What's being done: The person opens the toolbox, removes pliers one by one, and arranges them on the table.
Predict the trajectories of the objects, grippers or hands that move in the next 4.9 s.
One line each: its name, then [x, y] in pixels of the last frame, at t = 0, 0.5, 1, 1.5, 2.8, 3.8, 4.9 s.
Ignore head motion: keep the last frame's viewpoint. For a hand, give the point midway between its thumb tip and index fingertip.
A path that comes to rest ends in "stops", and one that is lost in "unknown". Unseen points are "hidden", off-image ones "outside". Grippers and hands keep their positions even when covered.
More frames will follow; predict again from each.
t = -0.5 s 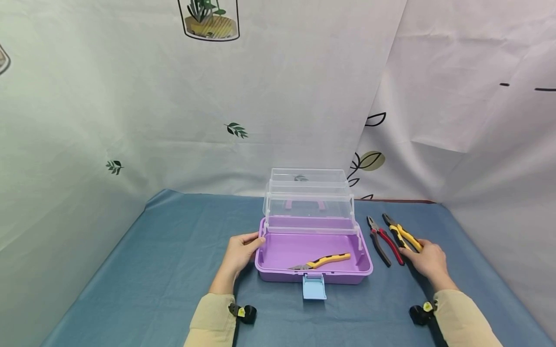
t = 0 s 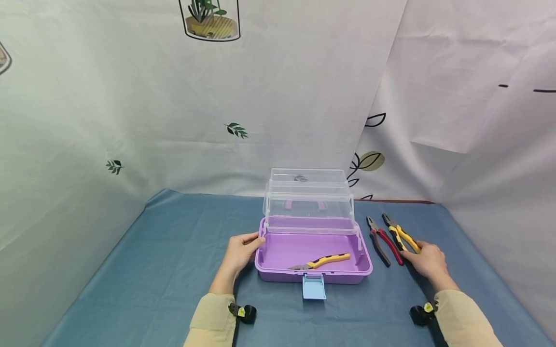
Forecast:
right hand: [411, 250] [414, 250] [410, 246] [401, 242] [372, 241] [352, 245] [331, 252]

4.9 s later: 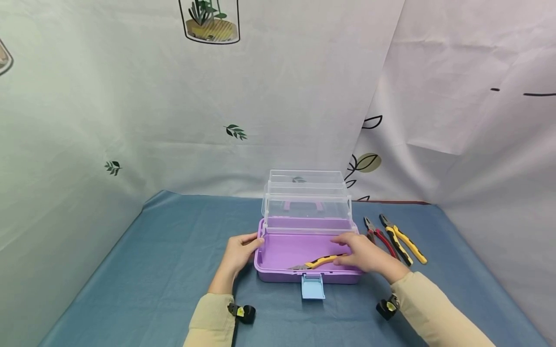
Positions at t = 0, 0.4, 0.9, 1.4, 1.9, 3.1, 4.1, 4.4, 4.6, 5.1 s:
yellow and black pliers: [318, 261] [318, 261] [318, 263] [319, 262] [315, 261] [313, 259] [314, 254] [313, 252] stops
right hand: [329, 253] [326, 256] [327, 263] [327, 267] [324, 265] [323, 263] [324, 258] [323, 256] [323, 255] [324, 251]

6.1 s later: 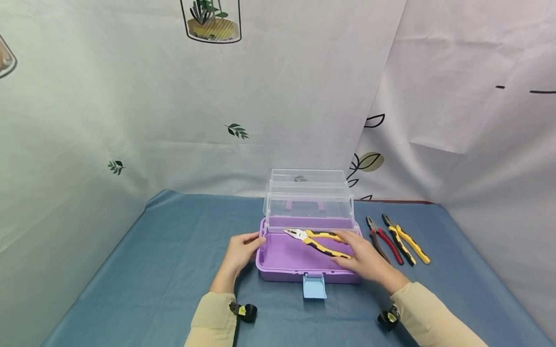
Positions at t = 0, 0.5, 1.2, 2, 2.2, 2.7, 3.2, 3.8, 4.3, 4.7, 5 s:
yellow and black pliers: [316, 240] [323, 238] [335, 234] [344, 231] [346, 230] [356, 230] [363, 229] [375, 226] [380, 226] [388, 224] [392, 224]
right hand: [328, 248] [335, 247] [348, 245] [357, 244] [360, 244] [368, 244] [375, 243] [386, 240] [392, 240] [399, 240] [403, 241]

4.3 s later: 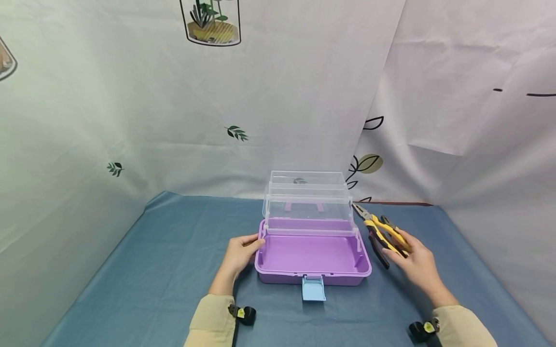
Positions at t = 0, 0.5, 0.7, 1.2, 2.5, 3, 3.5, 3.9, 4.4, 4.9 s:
yellow and black pliers: [379, 227] [387, 226] [391, 226] [400, 227] [418, 228] [418, 229] [418, 232] stops
right hand: [391, 242] [398, 242] [402, 243] [411, 243] [426, 244] stops

